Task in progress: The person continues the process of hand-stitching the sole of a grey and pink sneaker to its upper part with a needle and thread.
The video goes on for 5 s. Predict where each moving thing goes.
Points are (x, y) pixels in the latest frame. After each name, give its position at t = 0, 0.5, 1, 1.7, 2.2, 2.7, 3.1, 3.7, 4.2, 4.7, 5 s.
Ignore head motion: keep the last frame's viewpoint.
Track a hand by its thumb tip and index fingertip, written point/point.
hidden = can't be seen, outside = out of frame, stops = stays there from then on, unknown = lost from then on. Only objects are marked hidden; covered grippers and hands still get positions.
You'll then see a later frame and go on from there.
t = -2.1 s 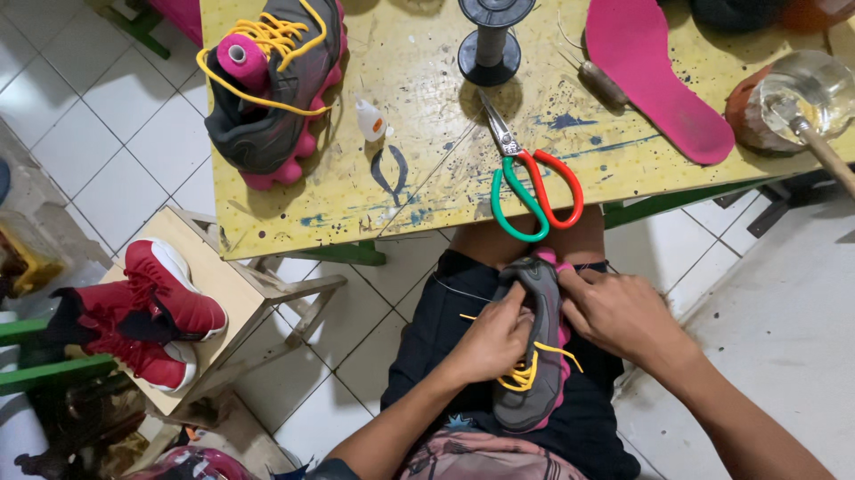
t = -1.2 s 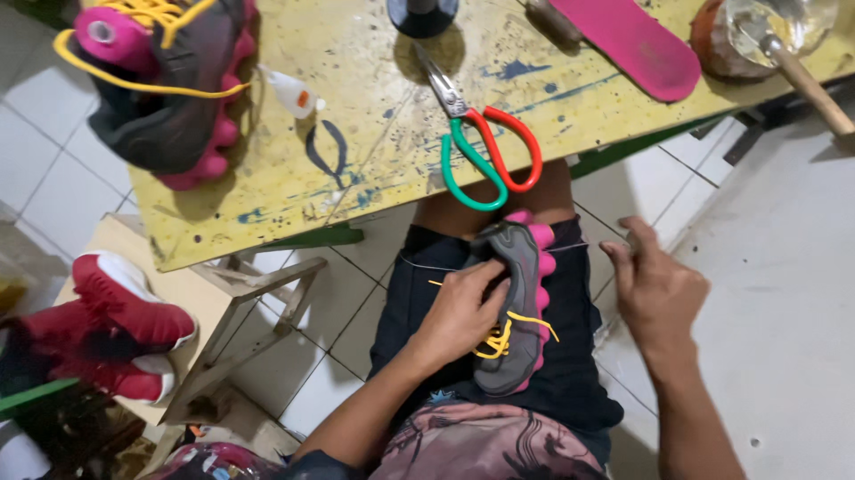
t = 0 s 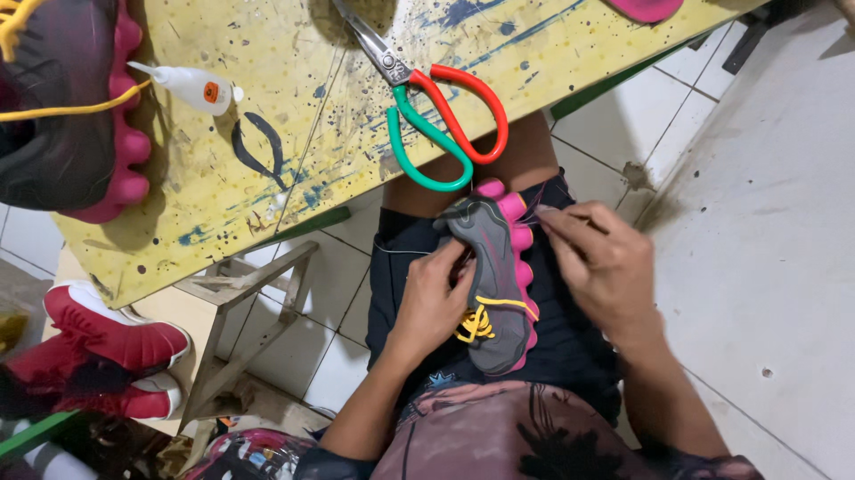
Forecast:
grey and pink sneaker with yellow laces: (500, 280) (495, 283) (495, 282) (494, 276) (501, 271) (495, 274) (492, 272) (491, 276) (484, 279) stops
thin white stitching thread: (529, 220) (521, 220) (537, 234) (420, 260) (395, 253) (389, 253) (388, 252) (387, 253) (383, 254) stops
left hand: (473, 263)/(482, 250) (461, 263)/(475, 253) (466, 257)/(462, 272) (353, 288)/(360, 307) (472, 254)/(487, 227) (461, 253)/(474, 243) (475, 248)/(484, 248) (490, 257)/(465, 261) (485, 265)/(481, 247) stops
right hand: (546, 225)/(535, 216) (525, 218)/(519, 213) (689, 263)/(690, 217) (513, 252)/(565, 267) (514, 252)/(518, 210) (512, 255)/(525, 244) (512, 259)/(522, 245) (617, 214)/(639, 220) (521, 269)/(506, 253) (522, 256)/(503, 245) (522, 254)/(504, 243)

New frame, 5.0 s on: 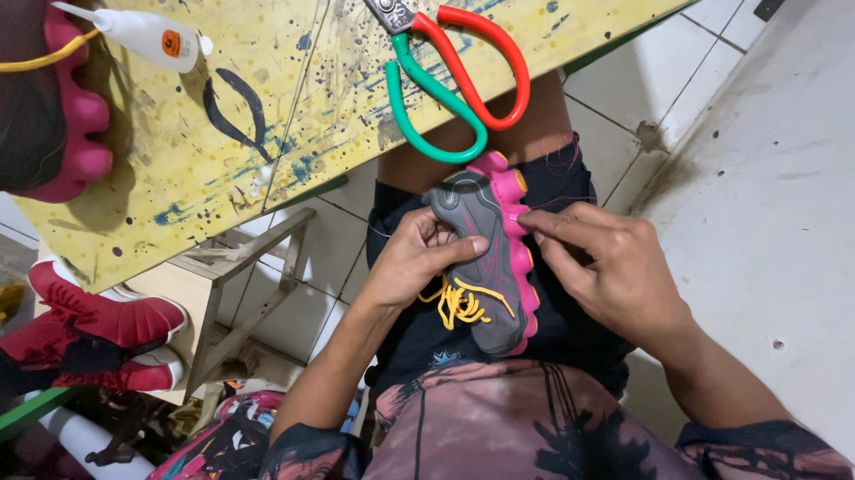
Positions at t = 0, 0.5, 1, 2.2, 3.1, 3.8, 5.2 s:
grey and pink sneaker with yellow laces: (490, 257) (491, 255) (495, 263) (505, 278) (507, 279) (502, 261) (508, 260)
thin white stitching thread: (379, 231) (379, 231) (384, 231) hidden (397, 241) (384, 233) (561, 200)
left hand: (491, 245)/(490, 222) (492, 245)/(491, 219) (498, 240)/(494, 218) (464, 271)/(460, 272) (487, 248)/(508, 216) (480, 230)/(492, 220) (462, 264)/(469, 250)
right hand: (538, 233)/(519, 221) (539, 229)/(521, 218) (538, 218)/(519, 184) (570, 221)/(536, 197) (537, 235)/(529, 214) (542, 210)/(526, 198) (572, 227)/(567, 220)

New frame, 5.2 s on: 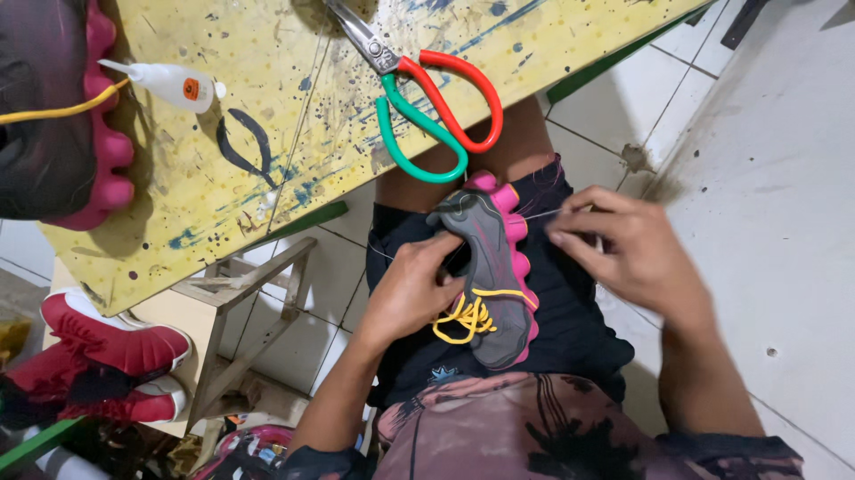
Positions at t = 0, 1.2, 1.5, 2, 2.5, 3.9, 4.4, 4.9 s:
grey and pink sneaker with yellow laces: (496, 273) (487, 274) (486, 273) (489, 272) (486, 271) (483, 271) stops
thin white stitching thread: (540, 215) (518, 222) (443, 269) (378, 255) stops
left hand: (452, 279)/(459, 265) (467, 264)/(459, 271) (406, 297)/(418, 312) (457, 255)/(470, 236) (468, 253)/(476, 251) (485, 269)/(480, 245) stops
right hand: (551, 239)/(546, 233) (544, 240)/(561, 210) (506, 250)/(557, 252) (509, 254)/(510, 211) (507, 253)/(512, 248) (517, 251)/(508, 246) (516, 245)/(507, 245) (514, 241)/(504, 242)

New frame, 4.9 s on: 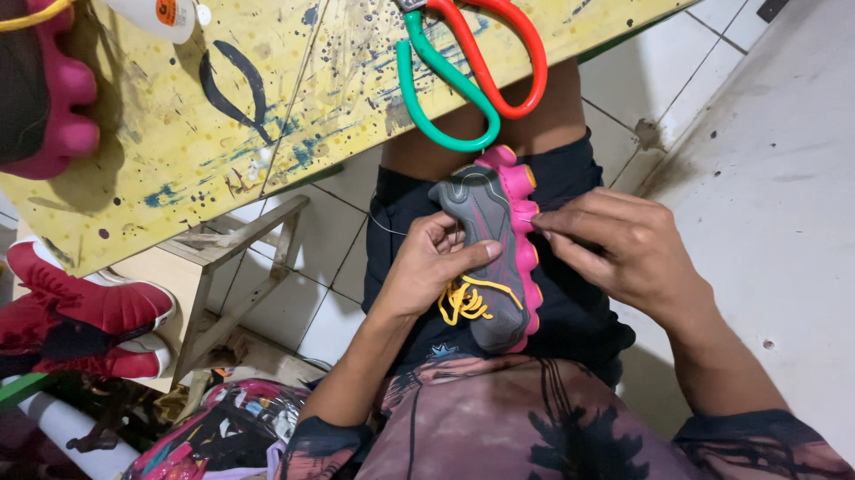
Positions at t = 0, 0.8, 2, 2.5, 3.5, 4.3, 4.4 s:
grey and pink sneaker with yellow laces: (493, 252) (493, 247) (509, 260) (511, 261) (519, 253) (508, 256) (508, 258)
thin white stitching thread: (383, 227) (389, 225) (392, 238) (393, 236) (588, 197) (384, 228) (386, 232)
left hand: (503, 250)/(497, 222) (507, 230)/(501, 224) (489, 247)/(500, 223) (497, 259)/(518, 219) (501, 251)/(503, 254) (449, 217)/(456, 262) (426, 219)/(451, 231)
right hand: (542, 227)/(531, 227) (533, 222)/(541, 210) (553, 217)/(554, 211) (563, 223)/(552, 211) (653, 215)/(627, 185) (602, 244)/(595, 241) (607, 243)/(601, 240)

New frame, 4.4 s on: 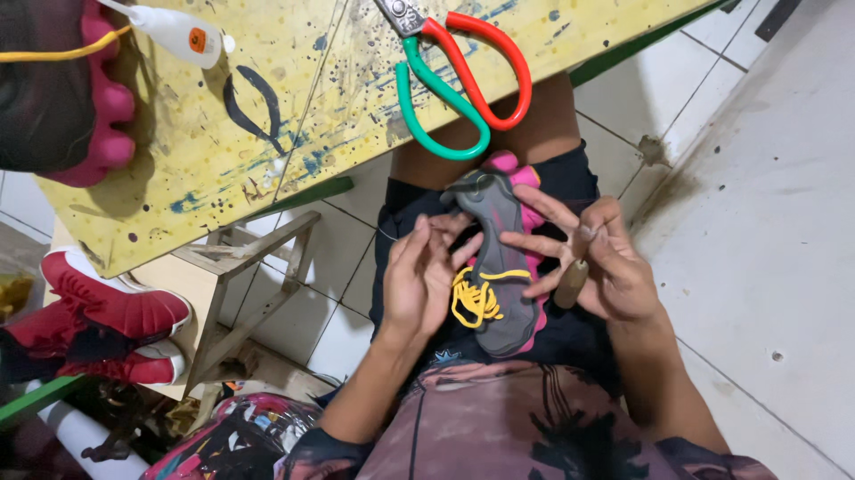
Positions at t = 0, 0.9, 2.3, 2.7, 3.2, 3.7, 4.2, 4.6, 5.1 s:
wooden-handled stitching awl: (572, 279) (635, 252) hidden hidden hidden hidden (590, 251) (600, 246) hidden
thin white stitching thread: (387, 235) (574, 215) (539, 216) (416, 223) (395, 234) stops
left hand: (426, 223)/(449, 234) (493, 232)/(487, 232) (481, 235)/(463, 246) (361, 234)/(351, 274) (483, 234)/(491, 227) (476, 229)/(471, 248) (485, 235)/(487, 231) (502, 262)/(504, 228) (506, 260)/(506, 227)
right hand: (591, 240)/(585, 238) (582, 249)/(576, 236) (502, 270)/(546, 219) (500, 263)/(548, 264) (508, 264)/(540, 235) (502, 263)/(526, 243) (532, 259)/(546, 226) (608, 202)/(631, 197) (539, 242)/(530, 235)

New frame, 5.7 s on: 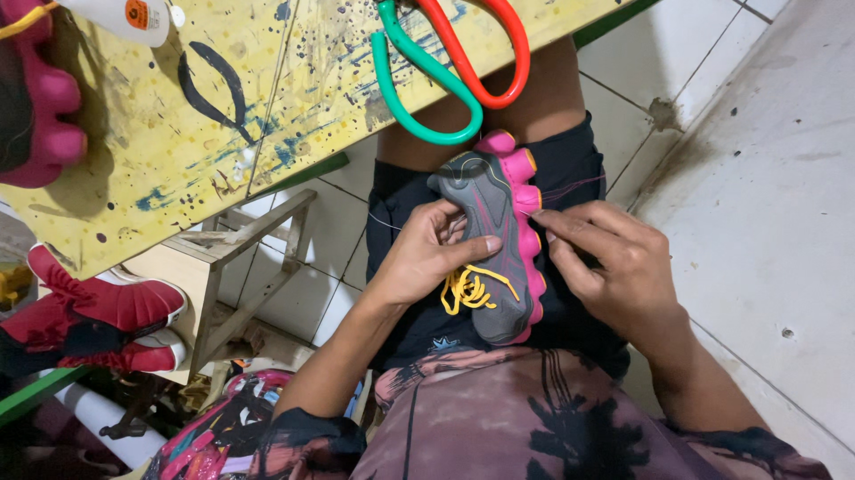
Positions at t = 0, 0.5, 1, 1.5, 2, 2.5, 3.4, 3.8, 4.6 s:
thin white stitching thread: (382, 221) (381, 220) (377, 221) (456, 224) (376, 229) (382, 229) (595, 202) (384, 223) (554, 202)
left hand: (503, 250)/(503, 212) (506, 238)/(500, 220) (501, 230)/(494, 214) (441, 231)/(444, 228) (476, 218)/(478, 233) (478, 227)/(487, 232) (486, 236)/(488, 230) (486, 229)/(467, 253) (473, 224)/(447, 255)
right hand: (549, 225)/(532, 219) (550, 231)/(534, 213) (525, 206)/(535, 205) (545, 213)/(545, 208) (551, 218)/(557, 212) (540, 220)/(543, 203) (648, 200)/(649, 193) (597, 223)/(588, 227) (573, 220)/(562, 237)

